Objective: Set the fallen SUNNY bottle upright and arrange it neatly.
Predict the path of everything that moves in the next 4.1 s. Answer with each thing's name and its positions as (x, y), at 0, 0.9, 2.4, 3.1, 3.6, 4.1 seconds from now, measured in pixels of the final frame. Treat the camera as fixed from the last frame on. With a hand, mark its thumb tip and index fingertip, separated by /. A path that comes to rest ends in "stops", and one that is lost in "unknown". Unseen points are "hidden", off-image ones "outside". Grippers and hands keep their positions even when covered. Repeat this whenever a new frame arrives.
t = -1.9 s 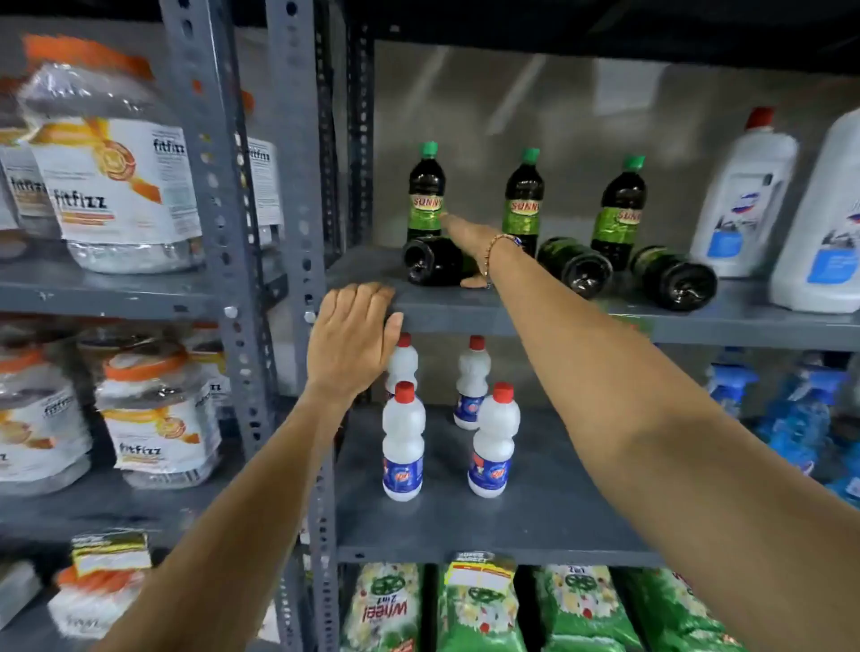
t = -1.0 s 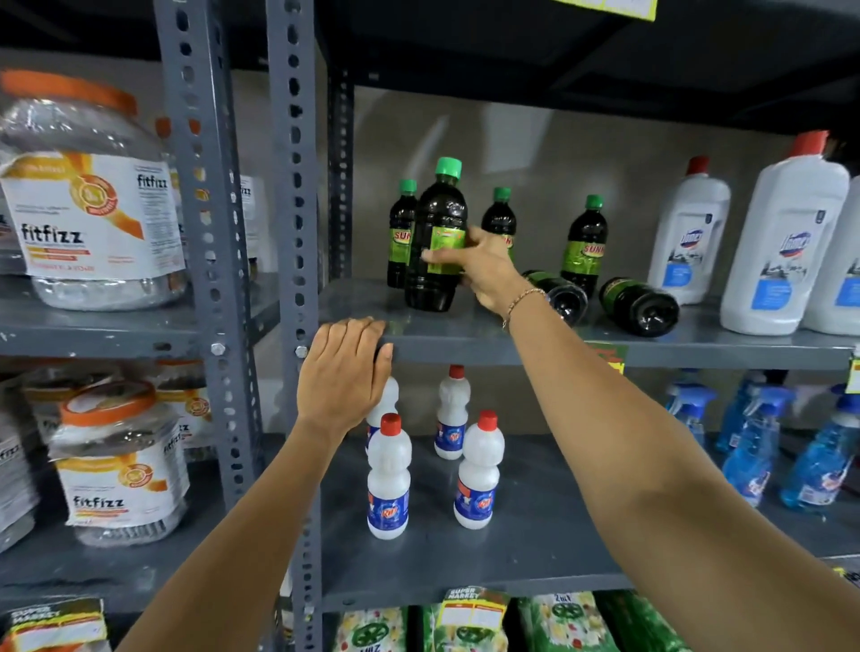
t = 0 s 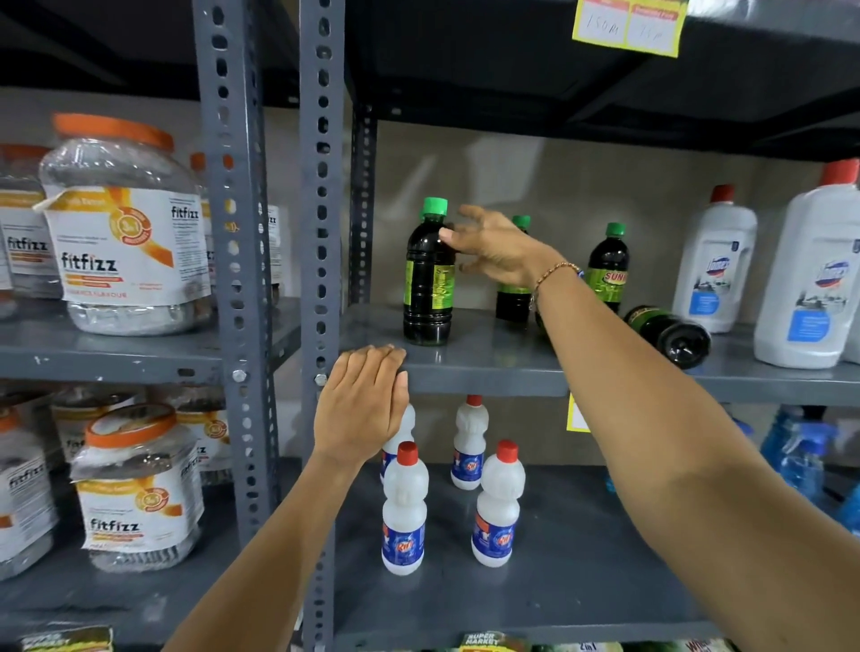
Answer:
left hand: (399, 368)/(390, 351) (400, 368)/(389, 350) (432, 318)/(412, 265) (434, 328)/(418, 297) (434, 336)/(421, 301) (434, 336)/(419, 299)
right hand: (440, 245)/(457, 219) (419, 242)/(434, 239) (438, 342)/(440, 305) (437, 346)/(436, 315) (436, 353)/(439, 318) (438, 357)/(437, 320)

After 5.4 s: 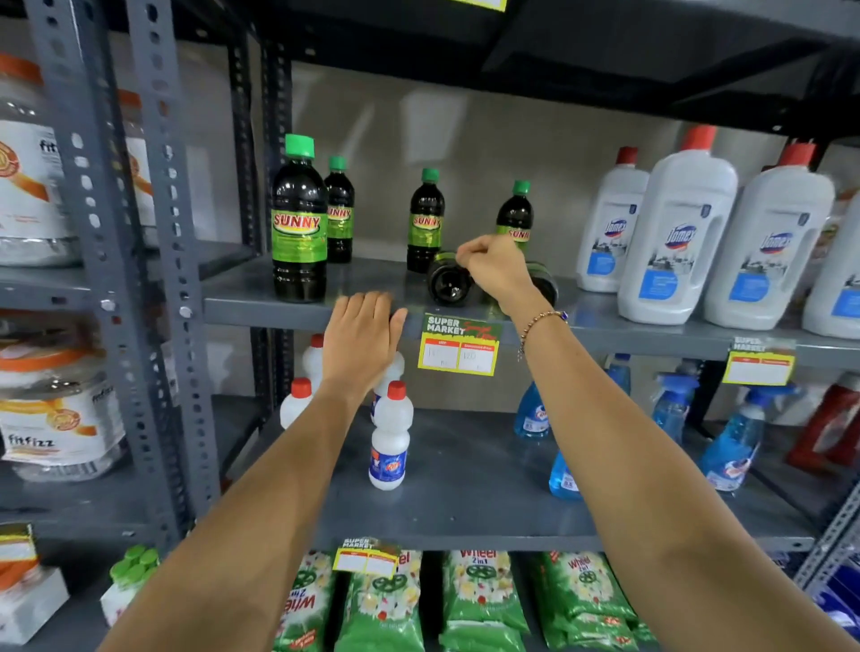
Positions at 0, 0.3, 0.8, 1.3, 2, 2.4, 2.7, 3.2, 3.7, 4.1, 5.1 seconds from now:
dark SUNNY bottle with green cap: (449, 278) (449, 278) (447, 271) (443, 241) (432, 242) stops
left hand: (396, 311)/(379, 314) (391, 313)/(378, 312) (392, 313)/(379, 308) (390, 312)/(379, 306) (391, 314)/(380, 310) (391, 314)/(380, 307) (391, 315)/(381, 309) (399, 302)/(384, 301) (427, 291)/(419, 272) (423, 298)/(411, 278) (395, 311)/(391, 307)
right hand: (464, 256)/(456, 261) (443, 238)/(457, 263) (433, 252)/(450, 268) (432, 254)/(451, 247) (421, 260)/(453, 235) (410, 283)/(444, 256) (411, 293)/(421, 271) (426, 299)/(439, 273) (428, 300)/(437, 272) (425, 307)/(436, 275) (523, 259)/(507, 254)

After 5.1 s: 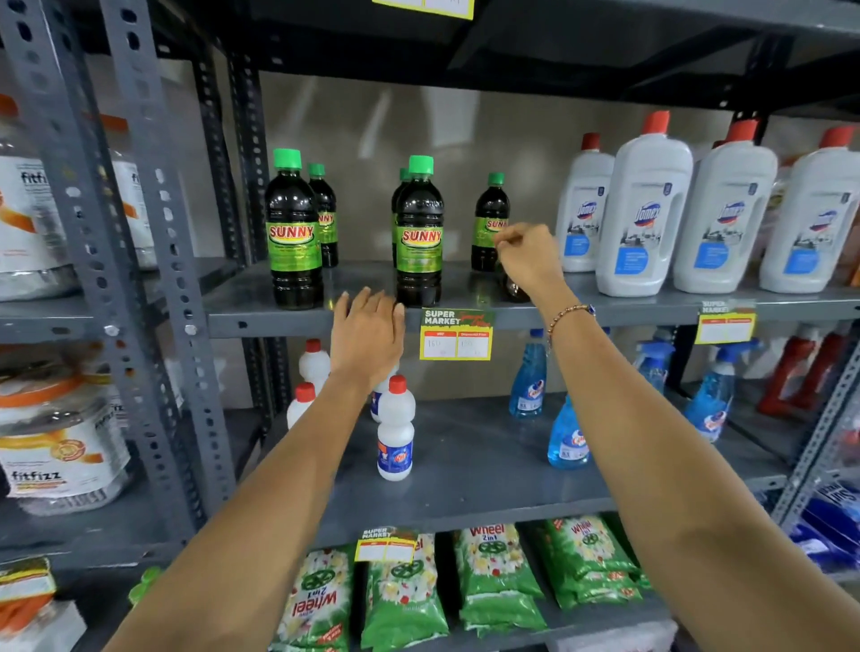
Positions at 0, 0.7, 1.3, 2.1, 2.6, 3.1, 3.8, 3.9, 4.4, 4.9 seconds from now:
dark SUNNY bottle with green cap: (512, 284) (525, 279) (525, 238) (518, 237) (515, 238) (515, 238) (520, 236) (521, 238) (519, 237) (532, 239)
left hand: (395, 307)/(388, 303) (392, 306)/(385, 311) (394, 308)/(386, 313) (390, 310)/(381, 310) (390, 310)/(382, 311) (393, 309)/(384, 311) (394, 307)/(385, 302) (427, 306)/(420, 294) (519, 279)/(508, 257) (529, 284)/(507, 259)
right hand: (509, 246)/(494, 242) (509, 254)/(515, 269) (512, 268)/(526, 244) (501, 281)/(526, 254) (498, 290)/(519, 261) (494, 287)/(505, 263) (503, 289)/(510, 260) (503, 289)/(505, 263) (519, 285)/(511, 264) (532, 287)/(524, 267)

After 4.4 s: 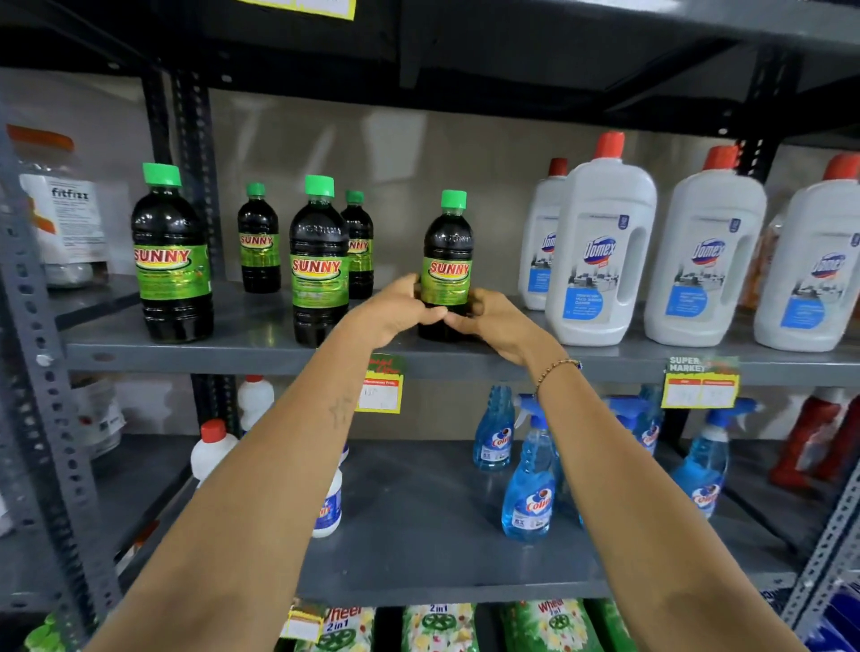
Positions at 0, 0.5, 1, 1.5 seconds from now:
right hand: (445, 324)/(444, 298) (459, 326)/(455, 303) (462, 330)/(460, 308) (467, 335)/(466, 306)

